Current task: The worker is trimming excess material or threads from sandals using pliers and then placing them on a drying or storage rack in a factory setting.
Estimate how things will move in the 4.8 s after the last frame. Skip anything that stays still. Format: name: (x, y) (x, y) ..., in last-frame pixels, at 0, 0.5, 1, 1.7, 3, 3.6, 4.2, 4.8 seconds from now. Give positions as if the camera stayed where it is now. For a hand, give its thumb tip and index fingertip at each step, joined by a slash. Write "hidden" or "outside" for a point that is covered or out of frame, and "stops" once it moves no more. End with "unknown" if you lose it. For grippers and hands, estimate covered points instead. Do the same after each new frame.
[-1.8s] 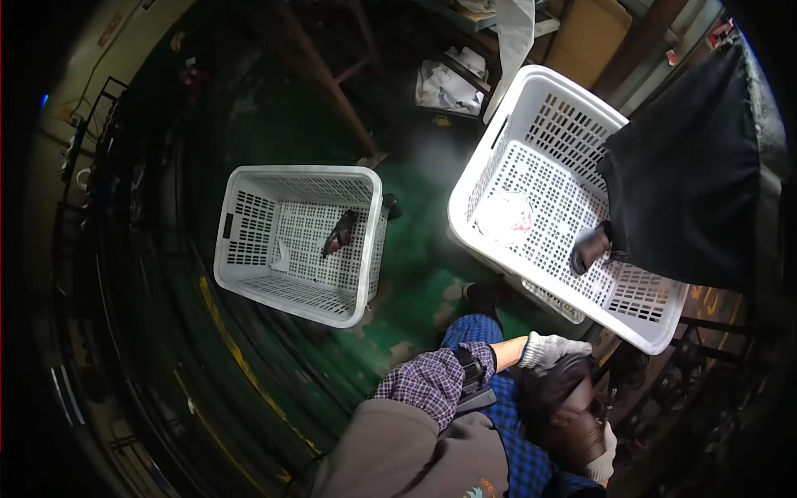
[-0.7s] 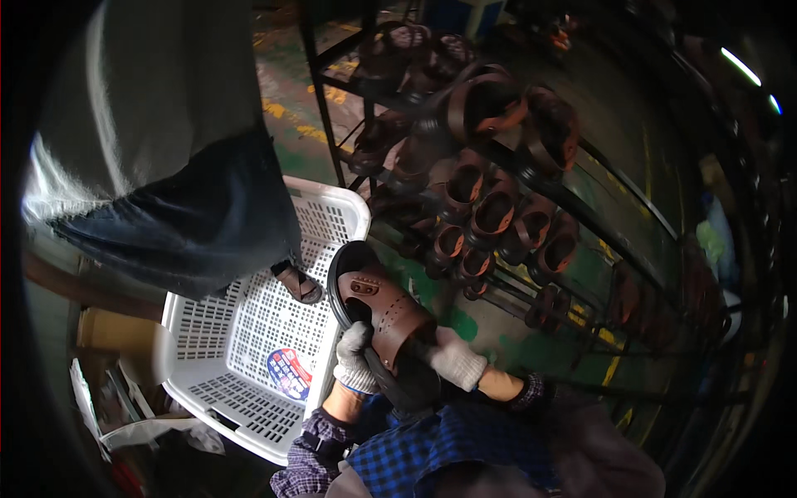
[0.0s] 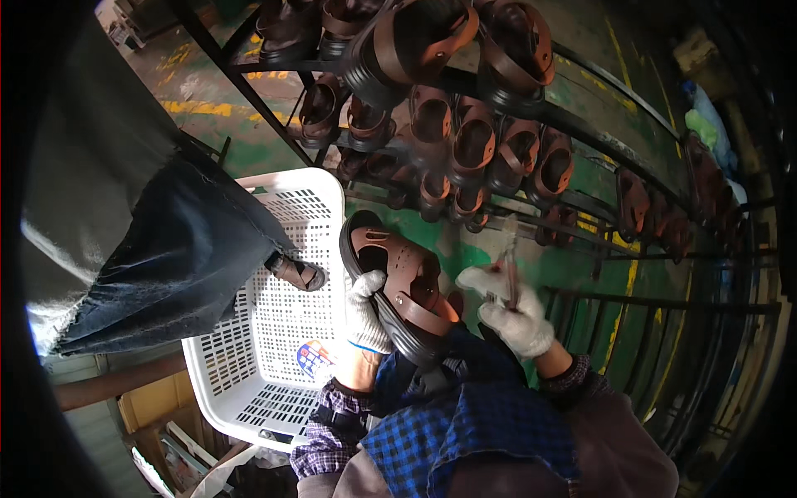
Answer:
brown sandal with black sole: (398, 293) (423, 309) (494, 297) hidden hidden hidden hidden hidden
brown sandal with black sole: (295, 270) (295, 270) (295, 270) (295, 270) (309, 300) (361, 352) (357, 363) (347, 368)
red-handled cutting pliers: (509, 268) hidden hidden (433, 272) (350, 310) (431, 337) (381, 342) (368, 351)
left hand: (379, 278)/(387, 250) (405, 299)/(425, 286) (466, 345)/(471, 344) (355, 343)/(342, 332) (292, 329)/(304, 312) (332, 398)/(359, 361) (344, 409)/(364, 371) (348, 396)/(364, 360)
right hand: (483, 316)/(468, 281) (446, 343)/(443, 334) (502, 325)/(507, 317) (420, 281)/(419, 279) (351, 331)/(347, 308) (439, 385)/(409, 340) (419, 355)/(411, 334) (407, 360)/(415, 350)

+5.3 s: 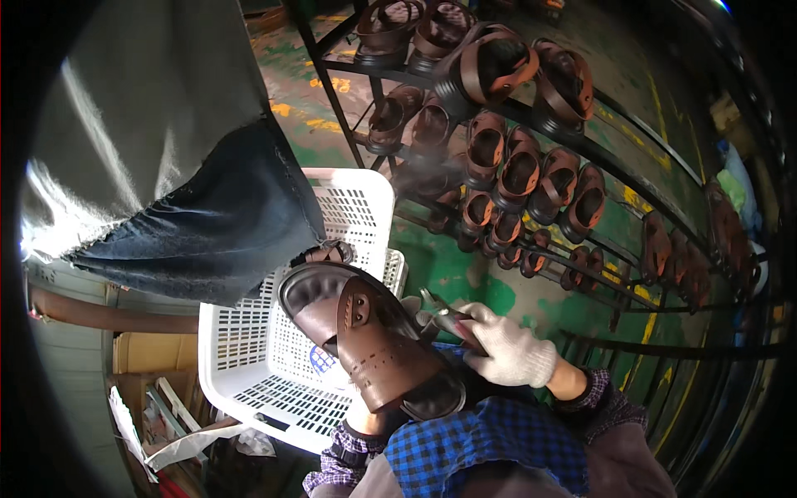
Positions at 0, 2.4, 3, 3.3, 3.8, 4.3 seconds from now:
brown sandal with black sole: (371, 342) (567, 253) hidden hidden hidden hidden
brown sandal with black sole: (324, 254) (324, 254) (313, 265) (341, 277) (422, 300) (471, 338)
red-handled cutting pliers: (452, 321) hidden (401, 244) (433, 253) (485, 219) (519, 241)
left hand: (378, 350)/(392, 319) (470, 351)/(458, 337) (303, 281)/(294, 278) (334, 299)/(333, 294) (407, 383)/(403, 379) (459, 319)/(457, 310)
right hand: (463, 355)/(450, 322) (565, 282)/(560, 277) (379, 264)/(382, 248) (410, 276)/(418, 253) (453, 251)/(458, 224) (501, 276)/(495, 237)

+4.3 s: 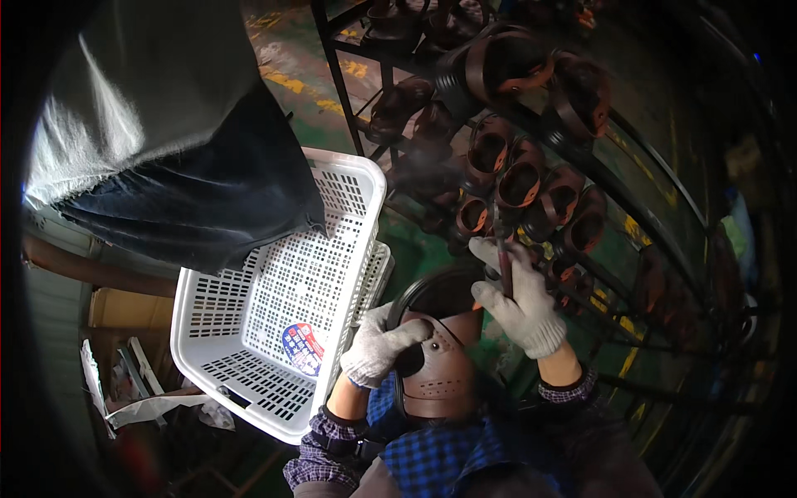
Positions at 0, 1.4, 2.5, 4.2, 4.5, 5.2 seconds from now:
brown sandal with black sole: (438, 349) (400, 320) (405, 298) hidden hidden hidden
brown sandal with black sole: hidden (259, 260) (259, 260) (274, 274) (294, 281) (405, 302)
red-handled cutting pliers: (503, 255) hidden hidden (386, 248) (373, 244) (460, 231)
left hand: (427, 327)/(427, 317) (389, 300)/(394, 297) (374, 292)/(392, 274) (274, 280)/(264, 277) (288, 278)/(286, 282) (354, 371)/(366, 361)
right hand: (477, 290)/(479, 247) (420, 410)/(431, 403) (428, 330)/(426, 312) (372, 259)/(382, 241) (362, 247)/(373, 236) (436, 250)/(437, 234)

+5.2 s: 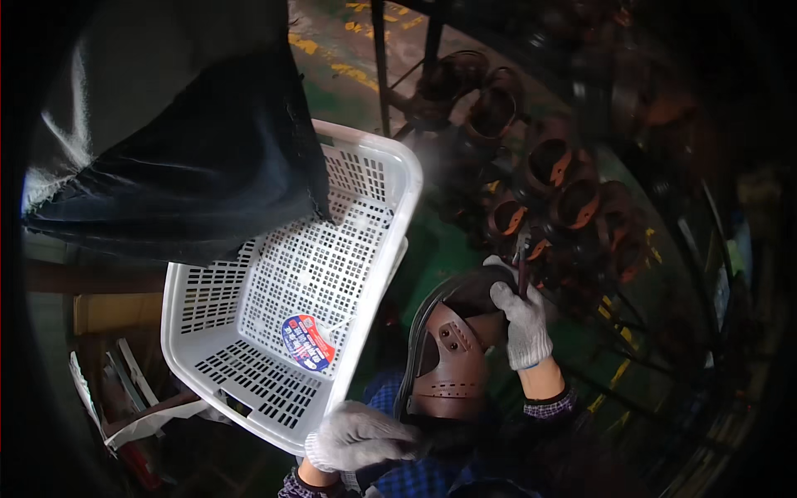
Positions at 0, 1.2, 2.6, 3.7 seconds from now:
brown sandal with black sole: (455, 349) (486, 388) (449, 374) (470, 353)
red-handled cutting pliers: (522, 264) (512, 376) (562, 373) (544, 357)
left hand: (401, 437)/(410, 420) (486, 380)/(484, 363) (430, 353)/(445, 337) (461, 363)/(486, 330)
right hand: (494, 286)/(491, 262) (536, 404)/(535, 375) (545, 411)/(553, 370) (512, 385)/(517, 349)

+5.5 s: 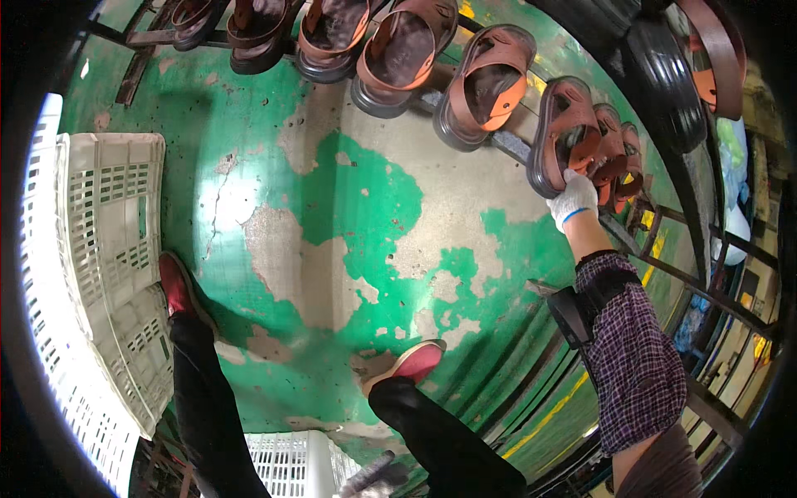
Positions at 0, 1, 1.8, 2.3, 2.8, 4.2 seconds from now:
brown sandal with black sole: (564, 134) (562, 192) (525, 242) (473, 323) (379, 286) (571, 171)
red-handled cutting pliers: hidden hidden (520, 281) hidden hidden (523, 254)
left hand: (399, 484)/(400, 455) (346, 460)/(348, 422) (307, 462)/(315, 424) (315, 469)/(323, 434) (323, 475)/(332, 442) (326, 460)/(330, 420)
right hand: (585, 165)/(583, 159) (550, 222)/(545, 215) (514, 290)/(516, 273) (402, 377)/(409, 354) (379, 367)/(375, 331) (505, 265)/(502, 267)

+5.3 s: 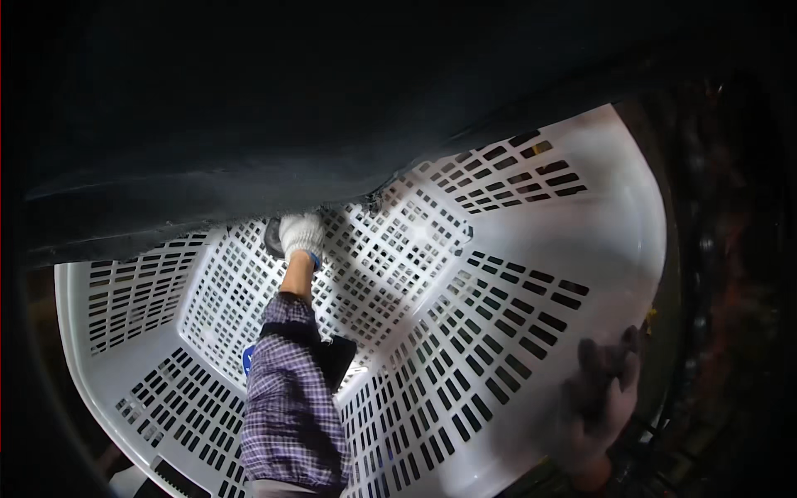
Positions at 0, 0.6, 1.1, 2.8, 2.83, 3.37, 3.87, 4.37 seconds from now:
brown sandal with black sole: (279, 237) hidden hidden (619, 410) (632, 412) (641, 412) stops
red-handled cutting pliers: hidden (525, 494) hidden hidden hidden (603, 441) (510, 443) hidden
left hand: (290, 212)/(291, 211) outside unknown
right hand: (567, 395)/(577, 354) outside unknown

